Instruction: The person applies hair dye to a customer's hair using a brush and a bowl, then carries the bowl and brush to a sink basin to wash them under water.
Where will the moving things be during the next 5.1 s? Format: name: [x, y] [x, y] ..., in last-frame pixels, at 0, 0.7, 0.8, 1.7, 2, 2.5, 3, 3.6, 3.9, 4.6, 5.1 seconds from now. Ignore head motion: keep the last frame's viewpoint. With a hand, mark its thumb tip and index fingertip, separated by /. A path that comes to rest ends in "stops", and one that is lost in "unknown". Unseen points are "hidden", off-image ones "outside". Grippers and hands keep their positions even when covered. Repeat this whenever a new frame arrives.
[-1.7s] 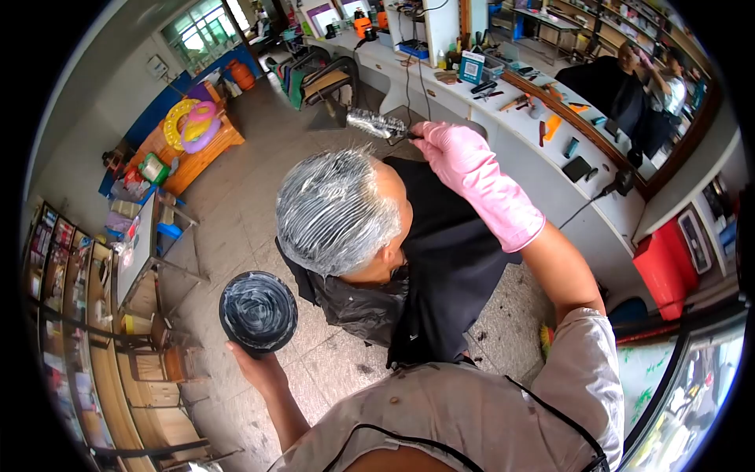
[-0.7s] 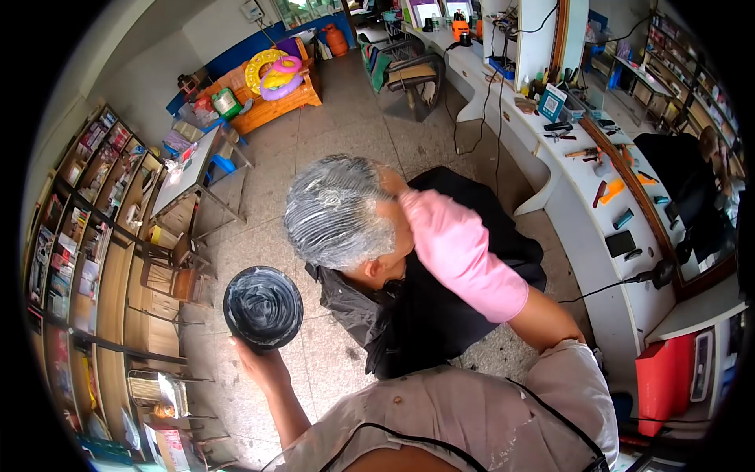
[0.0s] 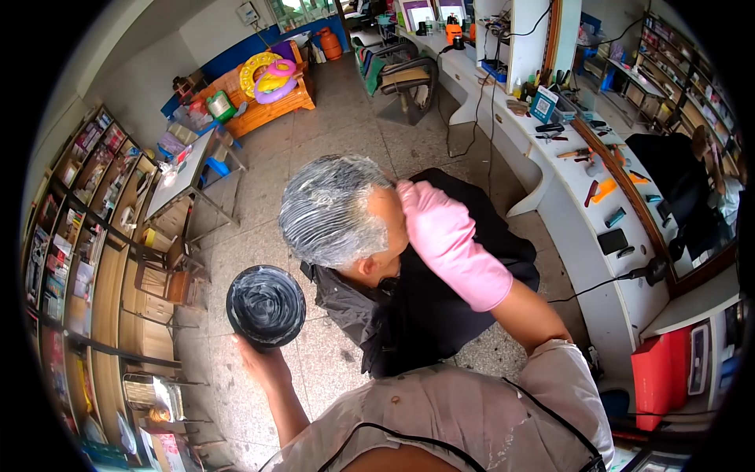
black hair dye brush: [375, 184] [396, 171] [378, 169] [336, 178] [357, 155] [344, 158] [322, 191] [367, 127] [335, 164] [359, 135] [339, 164]
left hand: [253, 333]/[237, 323] [238, 342]/[241, 326] [237, 341]/[241, 325] [242, 340]/[240, 328] [240, 343]/[240, 328] [249, 339]/[240, 328] [235, 342]/[242, 326] [238, 341]/[239, 327] [232, 346]/[242, 327] unknown
right hand: [408, 198]/[412, 194] [416, 195]/[405, 198] [399, 194]/[386, 200] [380, 201]/[380, 193] [388, 176]/[390, 171] [383, 179]/[383, 173] [367, 206]/[369, 194] [400, 149]/[401, 145] [378, 180]/[378, 176] [396, 153]/[397, 148] [382, 190]/[381, 186]

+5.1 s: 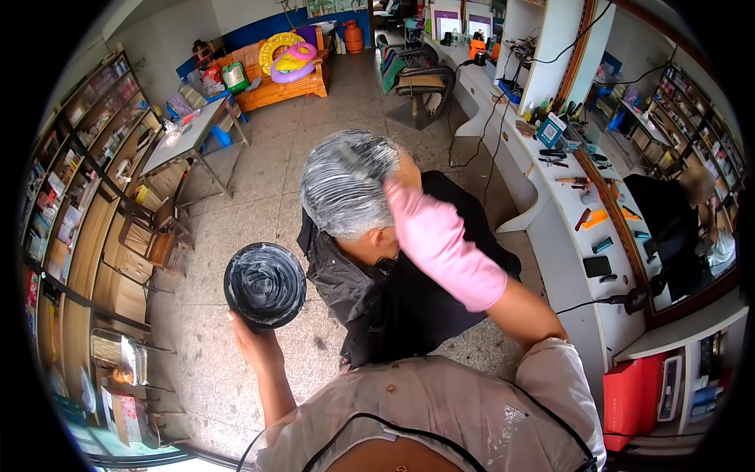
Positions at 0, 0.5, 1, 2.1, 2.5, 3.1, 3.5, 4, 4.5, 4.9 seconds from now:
black hair dye brush: [363, 169] [348, 183] [380, 153] [366, 161] [380, 154] [352, 182] [342, 200] [338, 187] [373, 145] [353, 161]
right hand: [398, 199]/[396, 194] [388, 208]/[390, 203] [411, 185]/[410, 180] [397, 197]/[399, 185] [407, 190]/[406, 180] [394, 209]/[391, 193] [391, 223]/[381, 201] [374, 210]/[377, 198] [400, 186]/[395, 183] [399, 193]/[394, 174]

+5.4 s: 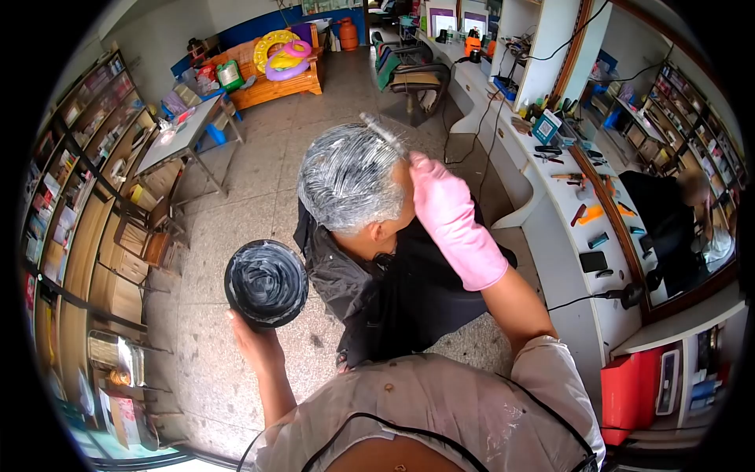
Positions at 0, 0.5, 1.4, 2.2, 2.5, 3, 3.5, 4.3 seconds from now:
black dye bowl: [267, 283] [266, 282] [268, 282] [272, 286] [268, 281] [258, 278] [246, 279] [233, 278]
black hair dye brush: [388, 137] [414, 126] [362, 186] [400, 165] [342, 245] [371, 212] [321, 246] [342, 223]
left hand: [232, 311]/[241, 296] [223, 312]/[242, 292] [226, 312]/[246, 292] [240, 314]/[240, 302] [235, 305]/[243, 290] [222, 297]/[238, 283] [207, 293]/[227, 279] [199, 290]/[218, 277]
right hand: [418, 171]/[417, 159] [439, 157]/[434, 153] [395, 210]/[403, 211] [427, 199]/[426, 190] [380, 268]/[372, 251] [393, 255]/[390, 232] [331, 280]/[355, 278] [355, 245]/[372, 252]

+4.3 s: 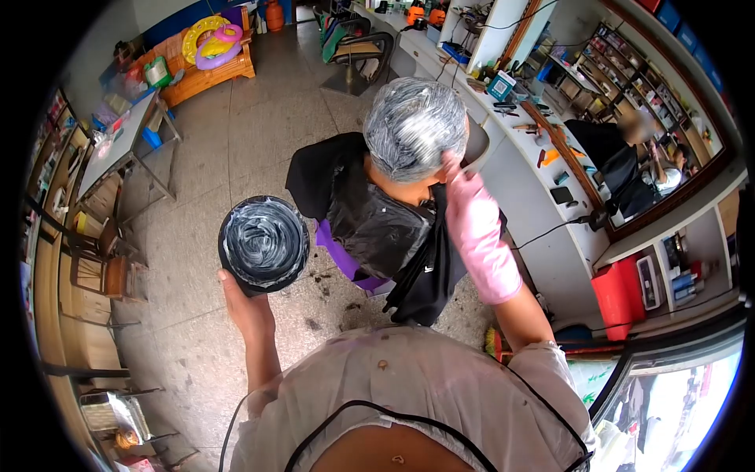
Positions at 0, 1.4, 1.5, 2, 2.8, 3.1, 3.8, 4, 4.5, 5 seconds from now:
black dye bowl: [263, 243] [306, 279] [308, 286] [210, 279] [154, 167] [165, 119] [198, 56] [216, 44] [223, 30] [247, 12]
black hair dye brush: [422, 144] [334, 263] [319, 273] [200, 270] [169, 168] [179, 121] [207, 58] [224, 44] [230, 32] [253, 15]
left hand: [218, 272]/[237, 251] [264, 291]/[285, 276] [266, 298]/[287, 285] [185, 299]/[202, 284] [136, 184]/[152, 176] [149, 134]/[161, 130] [186, 62]/[195, 63] [204, 48]/[213, 49] [214, 35]/[219, 36] [237, 15]/[243, 15]
right hand: [449, 162]/[454, 172] [377, 280]/[366, 267] [361, 288]/[353, 280] [222, 266]/[220, 254] [218, 106]/[218, 115] [242, 62]/[231, 69] [258, 36]/[254, 41] [269, 31]/[265, 37] [273, 18]/[267, 21] [304, 31]/[300, 35]

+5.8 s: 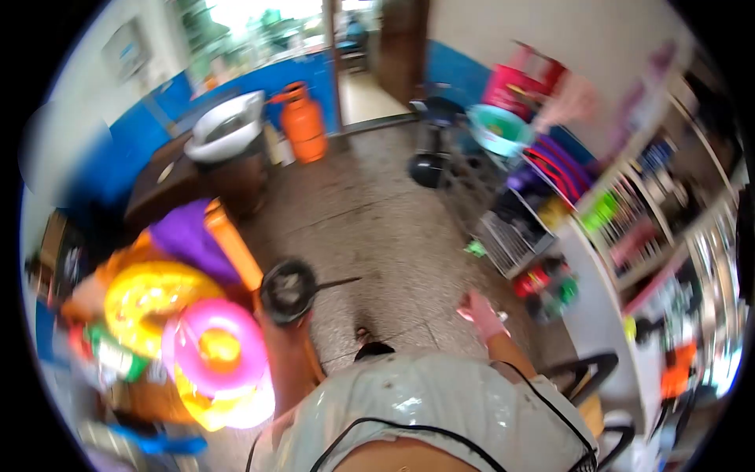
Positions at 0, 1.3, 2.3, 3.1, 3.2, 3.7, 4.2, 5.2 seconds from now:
black dye bowl: [288, 290] [218, 89] [216, 130] [211, 118] [211, 118] [211, 118] [211, 118] [224, 125]
black hair dye brush: [319, 287] [225, 111] hidden hidden hidden hidden [232, 135] [232, 135]
stainless steel basin: hidden [232, 132] [232, 132] [230, 131] [227, 127] [213, 118] [197, 122] [192, 126]
left hand: [259, 303]/[280, 286] [206, 125]/[213, 128] [219, 152]/[221, 157] [225, 142]/[226, 147] [219, 136]/[223, 137] [204, 127]/[204, 130] [188, 132]/[188, 135] [183, 134]/[182, 138]
right hand: [471, 290]/[463, 299] [335, 115]/[335, 122] [298, 91]/[302, 97] [290, 93]/[295, 98] [291, 93]/[295, 98] [291, 98]/[295, 104] [291, 98]/[294, 104] [229, 133]/[222, 134]

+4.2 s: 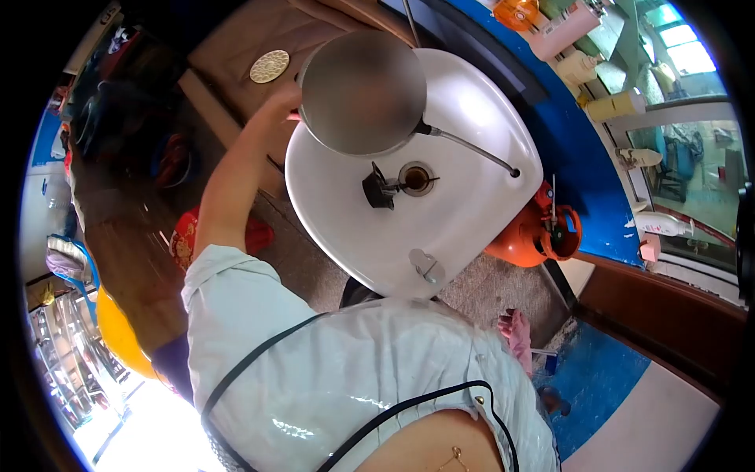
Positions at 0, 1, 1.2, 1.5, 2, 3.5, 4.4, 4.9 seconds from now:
black dye bowl: [377, 189] [408, 168] [416, 170] [427, 156] hidden [419, 158] [414, 168] [414, 168]
stainless steel basin: [360, 94] [305, 151] [325, 156] [368, 144] [418, 136] [323, 59] stops
left hand: [315, 98]/[314, 98] [251, 189]/[251, 179] [270, 195]/[269, 185] [316, 181]/[315, 172] [366, 150]/[343, 123] [314, 81]/[317, 82] [478, 201]/[474, 182] [487, 226]/[458, 212]
right hand: [517, 310]/[508, 311] [411, 166]/[400, 144] [423, 161]/[426, 160] [426, 141]/[430, 142] [432, 151]/[424, 151] [441, 156]/[443, 170] [451, 132]/[432, 137] [456, 163]/[437, 165]

